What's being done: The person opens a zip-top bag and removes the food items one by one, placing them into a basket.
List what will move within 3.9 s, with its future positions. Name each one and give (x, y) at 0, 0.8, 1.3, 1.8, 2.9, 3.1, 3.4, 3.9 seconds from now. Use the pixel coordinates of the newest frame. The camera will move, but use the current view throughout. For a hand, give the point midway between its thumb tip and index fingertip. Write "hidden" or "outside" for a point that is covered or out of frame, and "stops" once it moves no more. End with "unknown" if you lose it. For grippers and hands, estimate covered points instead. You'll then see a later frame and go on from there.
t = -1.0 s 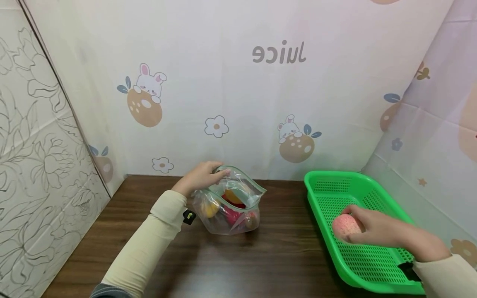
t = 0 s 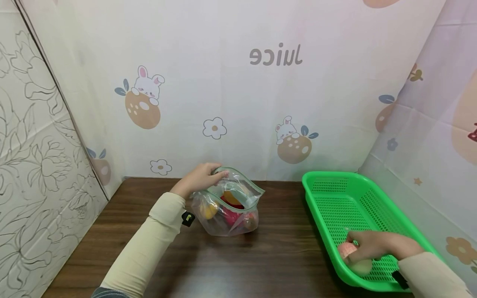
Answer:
right hand: (354, 254) (354, 257) (356, 262) (348, 254) (315, 223) (304, 217) (285, 208) (259, 199)

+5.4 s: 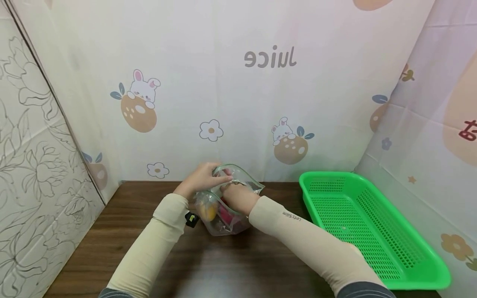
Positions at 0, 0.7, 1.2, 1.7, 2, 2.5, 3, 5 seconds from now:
yellow-brown potato: hidden hidden hidden (231, 204) (235, 201) (246, 195) (285, 191) (380, 262)

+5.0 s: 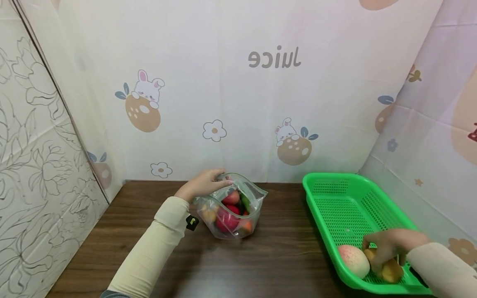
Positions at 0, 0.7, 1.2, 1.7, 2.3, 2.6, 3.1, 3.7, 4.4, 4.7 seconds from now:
right hand: (378, 262) (377, 265) (368, 243) (325, 226) (287, 213) (266, 207) (246, 208) (234, 214) (232, 211) (232, 211)

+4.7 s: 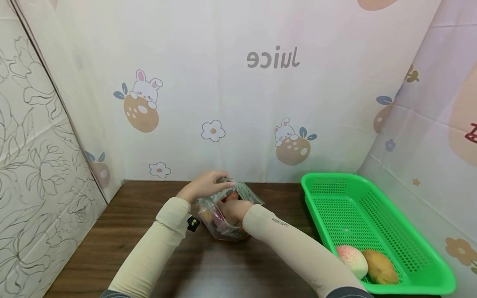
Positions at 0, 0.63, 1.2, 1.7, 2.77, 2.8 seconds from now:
red bell pepper: (219, 219) (223, 215) (229, 211) (241, 199) (285, 193) (289, 193)
right hand: (230, 211) (233, 208) (233, 215) (241, 201) (286, 194) (290, 195)

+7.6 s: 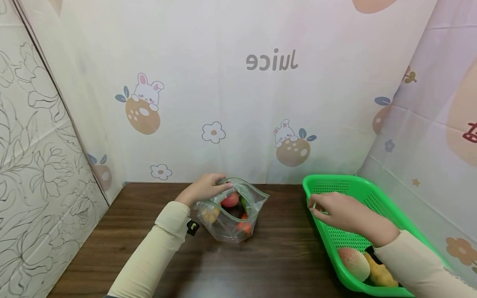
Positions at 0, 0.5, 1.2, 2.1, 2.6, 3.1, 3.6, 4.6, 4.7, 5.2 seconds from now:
green cucumber: (244, 203) (244, 203) hidden hidden hidden hidden hidden (255, 193) (258, 192) (284, 192)
right hand: (318, 212) (283, 206) (246, 215) (251, 216) unknown

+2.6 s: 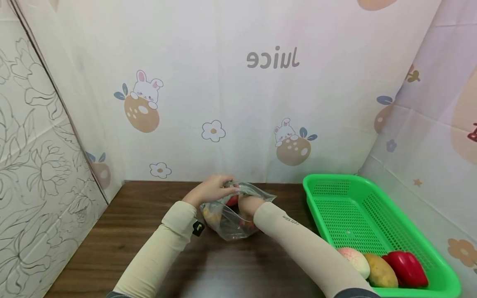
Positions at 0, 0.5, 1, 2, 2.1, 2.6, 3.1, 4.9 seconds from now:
green cucumber: hidden hidden hidden (254, 193) (258, 192) (284, 192) (308, 191) (331, 226)
left hand: (245, 191) (243, 190) (240, 188) (240, 187) (240, 186) (238, 189) stops

